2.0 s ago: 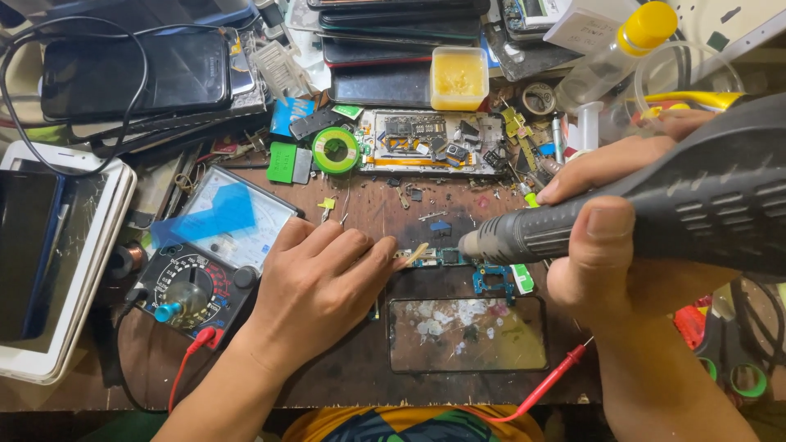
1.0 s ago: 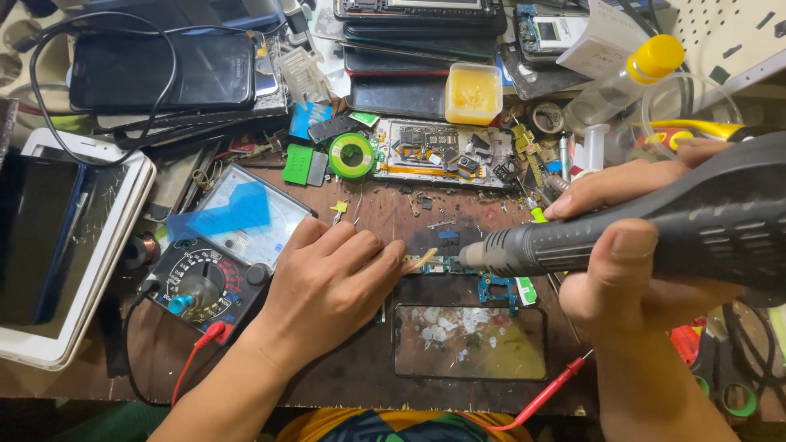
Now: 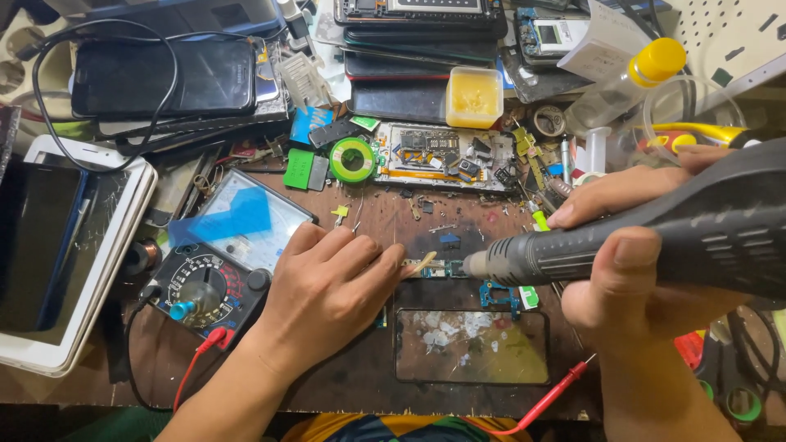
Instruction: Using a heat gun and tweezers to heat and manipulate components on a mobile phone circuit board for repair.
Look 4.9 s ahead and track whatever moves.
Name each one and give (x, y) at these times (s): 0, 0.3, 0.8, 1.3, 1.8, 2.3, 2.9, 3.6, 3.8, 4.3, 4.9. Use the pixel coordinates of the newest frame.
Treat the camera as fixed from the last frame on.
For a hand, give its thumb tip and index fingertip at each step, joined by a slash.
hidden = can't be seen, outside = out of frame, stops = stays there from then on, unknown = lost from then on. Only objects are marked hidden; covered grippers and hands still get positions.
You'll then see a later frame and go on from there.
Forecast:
right hand: (618, 215)/(600, 223) (628, 219)/(586, 251) (632, 213)/(591, 231) (621, 215)/(609, 213) (633, 205)/(586, 234) (624, 211)/(585, 237) (624, 212)/(584, 232) (617, 217)/(584, 240) (624, 216)/(587, 241) (614, 229)/(570, 240) (626, 213)/(611, 219)

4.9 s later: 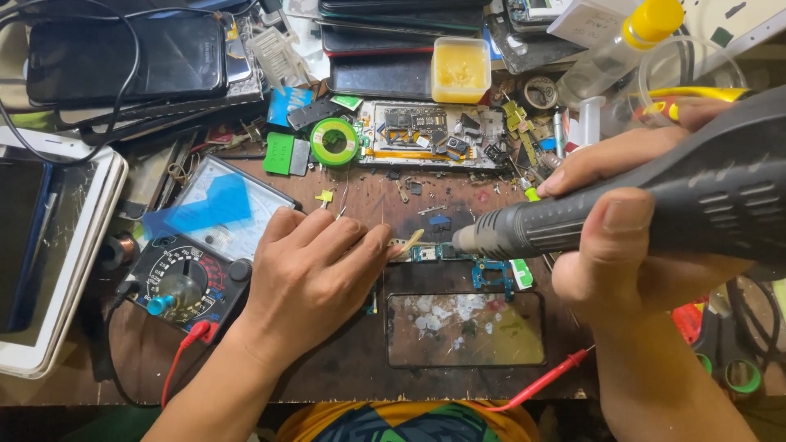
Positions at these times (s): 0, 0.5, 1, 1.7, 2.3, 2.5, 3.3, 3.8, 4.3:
right hand: (618, 181)/(603, 190) (614, 183)/(577, 221) (619, 179)/(573, 209) (600, 191)/(566, 220) (610, 191)/(570, 218) (618, 182)/(583, 215) (601, 191)/(564, 218) (610, 185)/(565, 217) (594, 194)/(556, 217)

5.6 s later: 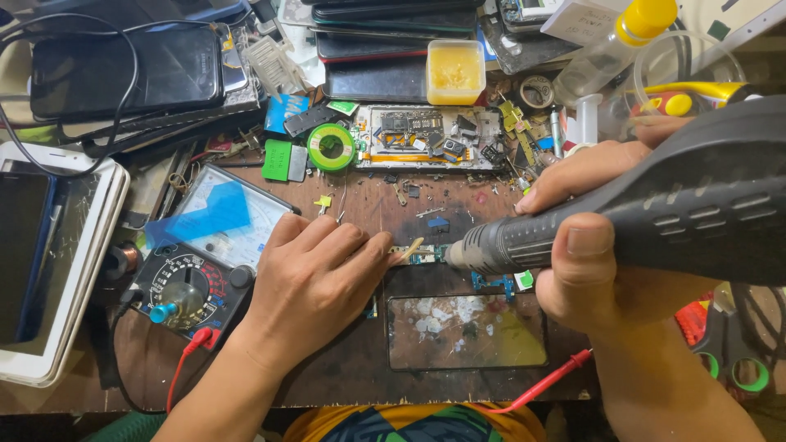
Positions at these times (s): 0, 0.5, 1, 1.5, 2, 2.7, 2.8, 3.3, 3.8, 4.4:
black heat gun: (631, 216) (637, 213) (644, 207) (644, 199) (634, 202) (629, 214) (630, 216) (641, 209) (633, 213) (639, 205)
right hand: (574, 207)/(545, 227) (579, 207)/(559, 226) (598, 190)/(560, 216) (606, 175)/(569, 211) (584, 188)/(549, 208) (570, 202)/(552, 228) (572, 204)/(543, 220) (594, 191)/(561, 218) (585, 196)/(560, 217) (593, 186)/(565, 211)

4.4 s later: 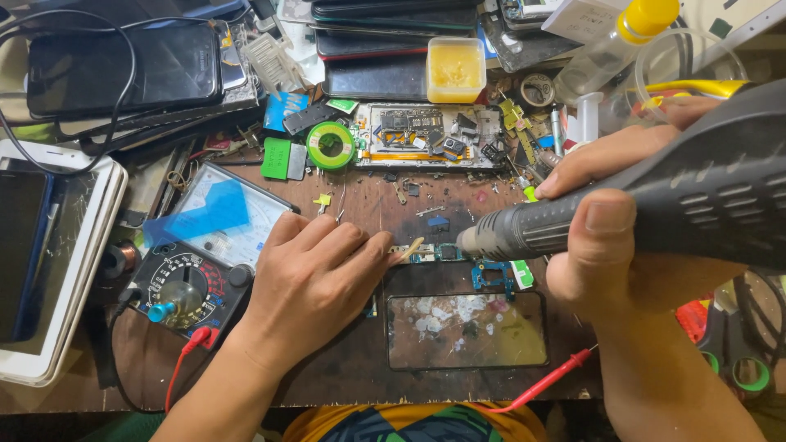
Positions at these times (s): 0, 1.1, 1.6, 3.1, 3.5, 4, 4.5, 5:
right hand: (595, 185)/(566, 210) (577, 203)/(543, 224) (603, 181)/(566, 213) (596, 194)/(564, 223) (605, 185)/(558, 211) (579, 198)/(558, 226) (603, 183)/(573, 215) (584, 195)/(569, 218)

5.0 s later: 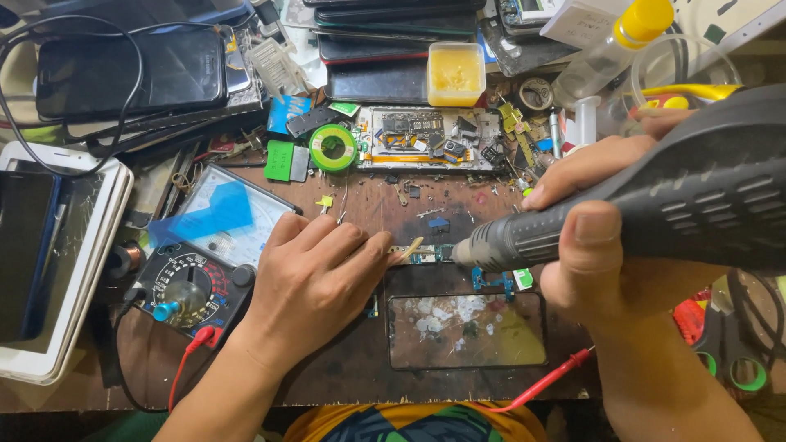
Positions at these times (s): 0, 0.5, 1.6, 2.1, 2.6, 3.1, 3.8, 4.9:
metal tweezers: (404, 253) (405, 253) (404, 253) (404, 253) (388, 229) (395, 240) (404, 255) (404, 254)
left hand: (398, 247)/(378, 248) (398, 245)/(376, 251) (397, 245)/(377, 248) (401, 247)/(376, 251) (377, 227)/(364, 232) (385, 233)/(374, 232) (399, 247)/(377, 251) (400, 245)/(380, 246)
right hand: (581, 195)/(567, 218) (609, 180)/(596, 187) (585, 195)/(564, 221) (606, 180)/(582, 212) (593, 191)/(559, 220) (591, 187)/(575, 213) (591, 196)/(575, 221) (621, 172)/(566, 209)

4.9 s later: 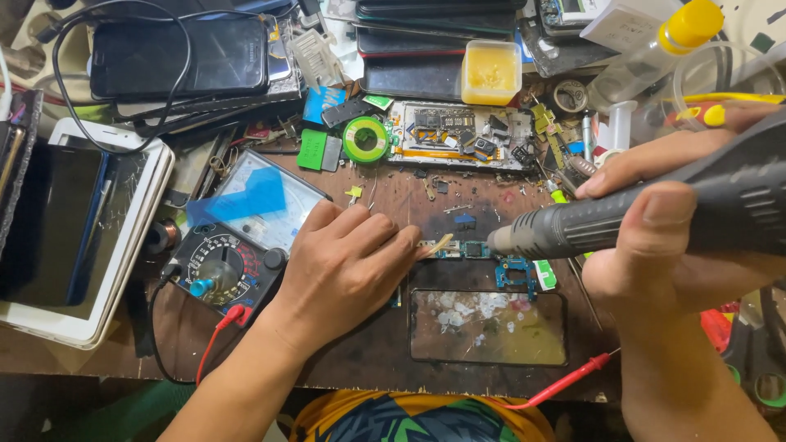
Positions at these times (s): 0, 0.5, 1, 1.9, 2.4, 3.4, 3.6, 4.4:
black heat gun: (666, 209) (669, 211) (669, 207) (682, 204) (690, 207) (689, 211) (686, 208) (693, 208)
metal tweezers: (431, 248) (419, 224) (431, 250) (441, 263) (426, 242) (429, 249) stops
left hand: (428, 240)/(409, 239) (406, 224)/(400, 214) (423, 244)/(417, 228) (435, 254)/(415, 251) (420, 231)/(402, 237) (429, 241)/(399, 251) stops
right hand: (666, 176)/(602, 211) (646, 184)/(617, 209) (659, 175)/(607, 206) (656, 177)/(622, 207) (636, 188)/(606, 214) (628, 194)/(600, 225) (637, 193)/(598, 215) (631, 193)/(611, 210)

